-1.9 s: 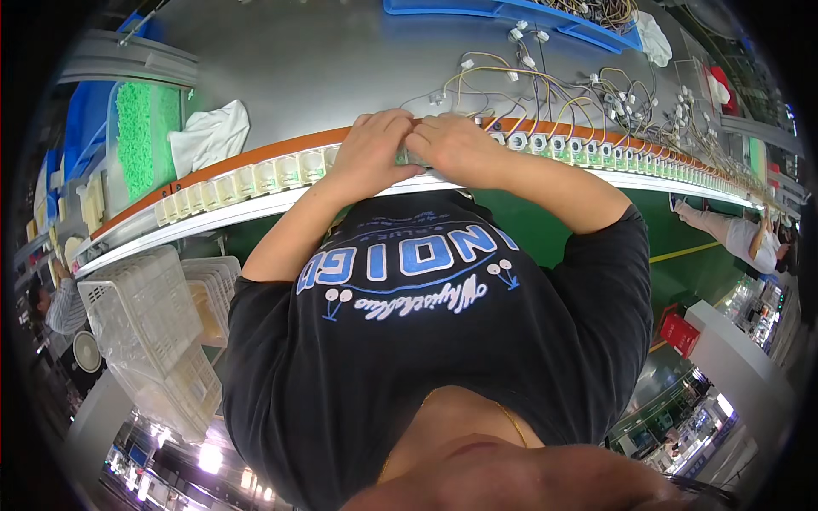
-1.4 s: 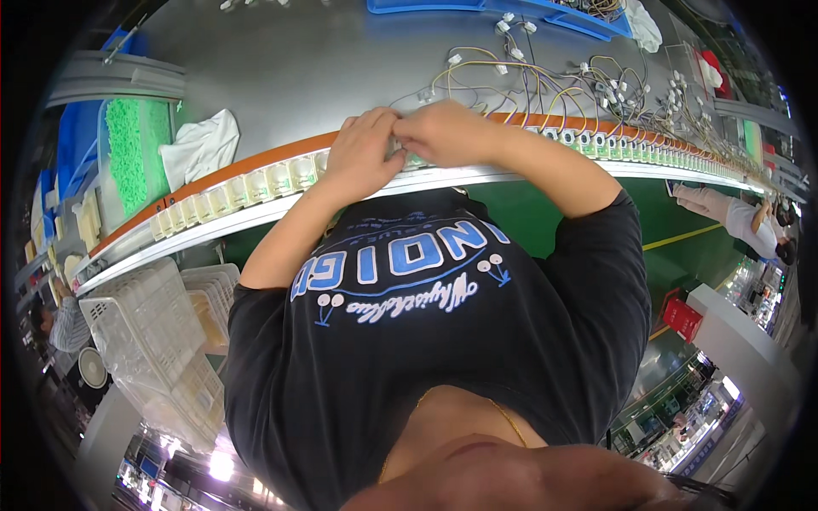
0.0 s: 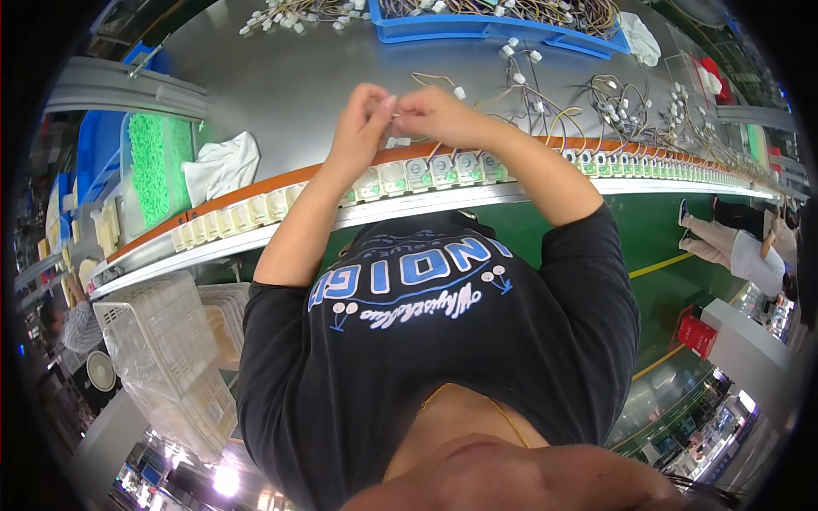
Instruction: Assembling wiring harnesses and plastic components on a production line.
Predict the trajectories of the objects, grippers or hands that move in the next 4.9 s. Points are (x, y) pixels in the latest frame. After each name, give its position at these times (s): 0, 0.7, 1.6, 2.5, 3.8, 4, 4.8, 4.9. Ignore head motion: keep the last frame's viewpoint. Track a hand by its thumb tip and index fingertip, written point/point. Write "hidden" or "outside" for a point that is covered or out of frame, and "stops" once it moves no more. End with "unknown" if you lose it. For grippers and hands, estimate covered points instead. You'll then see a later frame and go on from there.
wire harness with round grey cap: (392, 116) (390, 147) (387, 180) (392, 174) stops
wire harness with round grey cap: hidden hidden hidden (599, 99) (375, 126) (367, 136) (361, 181) (360, 182)
left hand: (396, 101)/(390, 106) (403, 163)/(395, 135) (393, 193)/(385, 153) (371, 184)/(404, 149) (370, 122)/(370, 113) (379, 143)/(368, 127) (373, 196)/(364, 158) (373, 196)/(365, 160)
right hand: (397, 125)/(396, 129) (398, 144)/(394, 137) (400, 182)/(394, 172) (600, 82)/(601, 82) (378, 130)/(383, 133) (379, 128)/(384, 133) (379, 182)/(372, 171) (382, 184)/(373, 174)

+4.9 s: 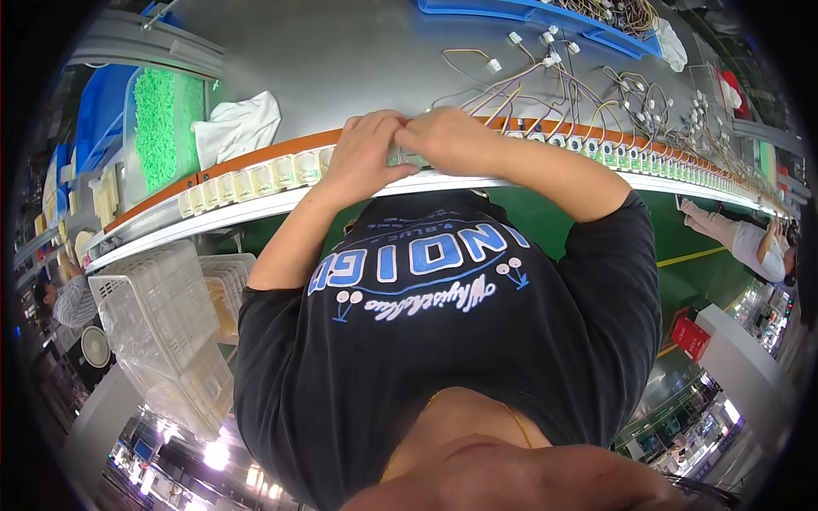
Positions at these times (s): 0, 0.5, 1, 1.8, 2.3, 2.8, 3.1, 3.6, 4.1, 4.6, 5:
wire harness with round grey cap: hidden hidden hidden (632, 106) (627, 58) (401, 93) (382, 103) (379, 128) (378, 134) (372, 153) (385, 147)
left hand: (410, 165)/(404, 126) (411, 162)/(402, 124) (399, 150)/(398, 134) (390, 133)/(397, 119) (405, 117)/(407, 108) (399, 96)/(389, 85) (392, 108)/(385, 93) (383, 137)/(375, 119) (382, 150)/(372, 125) (387, 165)/(377, 128) (377, 151)/(375, 134)
right hand: (420, 153)/(413, 141) (414, 148)/(410, 135) (442, 78)/(440, 70) (632, 110)/(634, 112) (616, 35)/(610, 34) (419, 87)/(403, 77) (394, 98)/(395, 104) (397, 124)/(383, 116) (391, 130)/(385, 123) (395, 154)/(383, 143) (413, 89)/(411, 81)

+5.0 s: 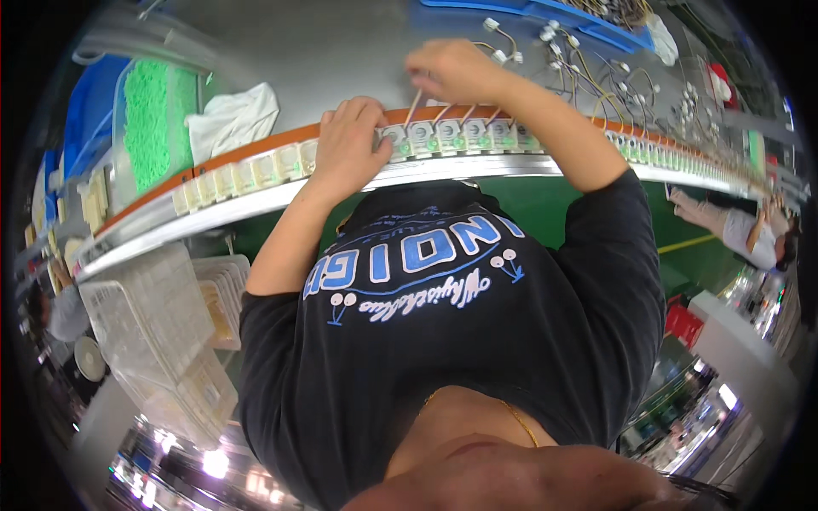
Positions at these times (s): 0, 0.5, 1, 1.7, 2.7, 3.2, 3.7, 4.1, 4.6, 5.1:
wire harness with round grey cap: hidden hidden (605, 84) (402, 83) (363, 115) (369, 137) (364, 144) (371, 141) (391, 145) (391, 145)
left hand: (383, 141)/(381, 124) (366, 134)/(369, 123) (380, 104)/(384, 99) (413, 87)/(400, 72) (377, 121)/(361, 109) (364, 163)/(356, 122) (370, 158)/(357, 123) (360, 146)/(354, 128) (354, 148)/(374, 110) (408, 132)/(409, 97)
right hand: (417, 79)/(415, 71) (584, 33)/(580, 27) (607, 81)/(611, 79) (419, 83)/(399, 75) (380, 115)/(368, 107) (376, 133)/(371, 124) (381, 141)/(368, 127) (378, 102)/(381, 94) (382, 91)/(384, 74) (602, 56)/(604, 56)

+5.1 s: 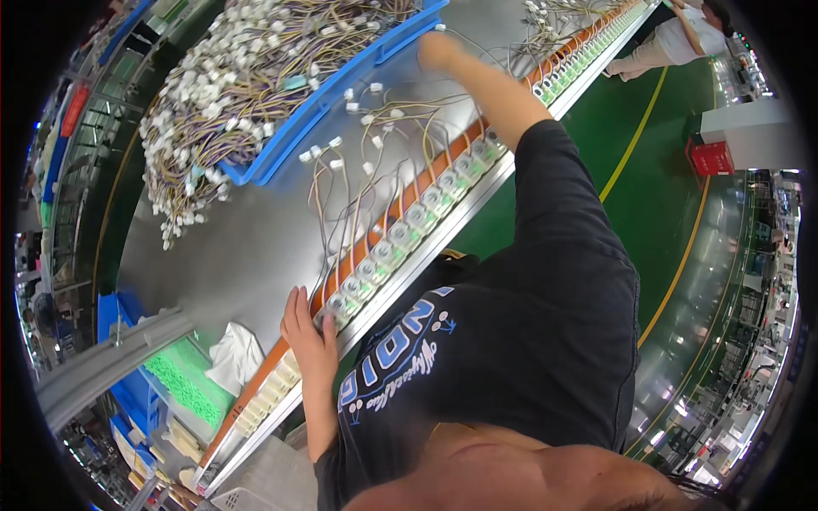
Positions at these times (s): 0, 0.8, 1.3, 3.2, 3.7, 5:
wire harness with round grey cap: hidden (495, 65) (491, 13) (440, 23) (435, 46) (299, 202)
left hand: (323, 313)/(303, 290) (331, 318)/(307, 302) (318, 311)/(297, 293) (292, 137)/(297, 146) (227, 194)/(215, 165) (234, 324)/(231, 321)
right hand: (421, 57)/(424, 53) (502, 48)/(506, 46) outside (445, 35)/(447, 42) (437, 59)/(437, 61) (298, 171)/(298, 177)

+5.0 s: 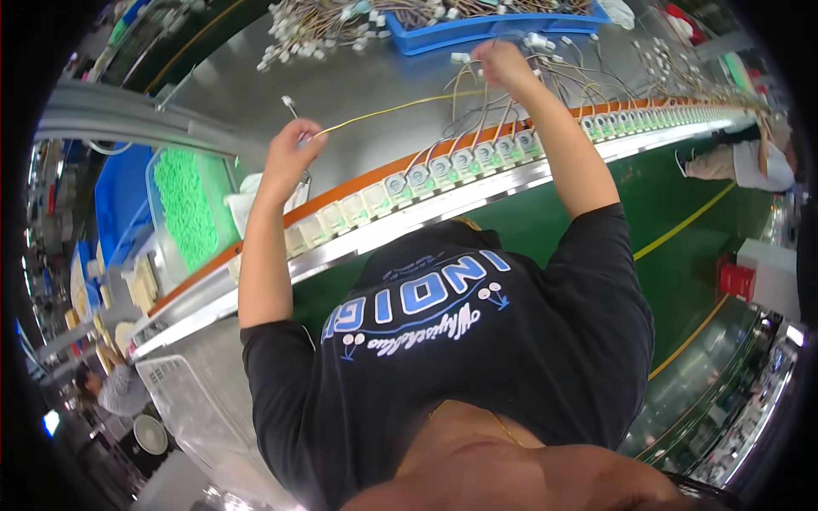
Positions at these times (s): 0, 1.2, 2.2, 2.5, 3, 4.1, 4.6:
wire harness with round grey cap: (470, 66) (365, 156) (373, 196) stops
wire harness with round grey cap: (313, 137) (330, 126) (330, 126) (328, 159) (322, 143) (343, 190) (351, 211)
left hand: (322, 137)/(318, 135) (367, 167)/(358, 151) (375, 198)/(364, 184) (336, 170)/(335, 152) (313, 155)/(303, 141) (354, 196)/(343, 179) (365, 221)/(350, 189)
right hand: (476, 50)/(467, 57) (377, 147)/(368, 137) (391, 194)/(379, 186) (386, 141)/(372, 131) (377, 120)/(382, 120) (355, 187)/(348, 180) (369, 205)/(357, 196)

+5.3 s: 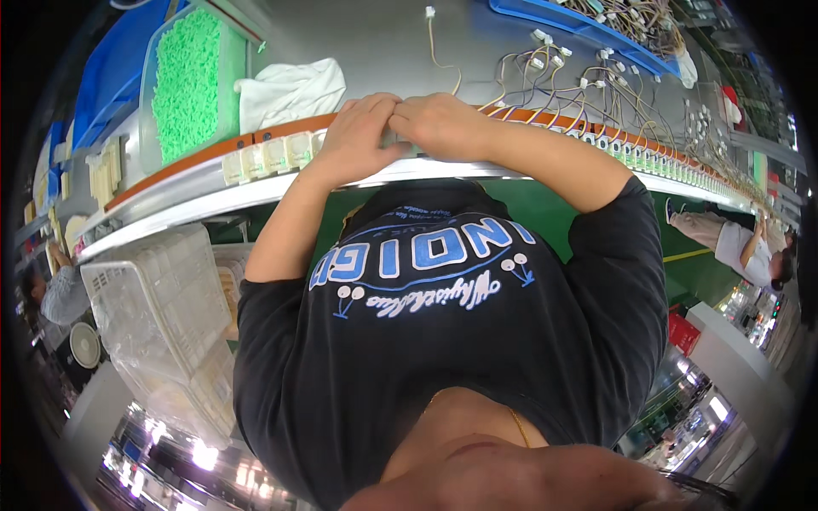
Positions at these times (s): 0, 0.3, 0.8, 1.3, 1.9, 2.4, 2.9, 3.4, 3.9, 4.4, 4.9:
wire harness with round grey cap: (392, 134) (402, 136) (410, 136) (410, 136) (410, 136) (410, 136) hidden hidden hidden hidden hidden
bundle of yellow and purple wire harnesses: hidden hidden (645, 31) (647, 3) (699, 27) (674, 27) (613, 39) (599, 50) (602, 54) (593, 52) (644, 41)
left hand: (404, 144)/(400, 107) (390, 138)/(390, 122) (385, 131)/(390, 118) (391, 96)/(393, 84) (437, 61)/(439, 62) (570, 34)/(569, 34) (585, 24)/(587, 13) (571, 16)/(562, 18) outside (588, 42)/(585, 39) (634, 44)/(631, 44)
right hand: (410, 138)/(403, 128) (479, 58)/(491, 57) (576, 55)/(578, 43) (645, 17)/outside (700, 23)/(701, 22) outside (607, 4)/(588, 5) (593, 28)/(576, 15) (592, 26)/(576, 15) (600, 39)/(593, 35) (637, 26)/(638, 22)

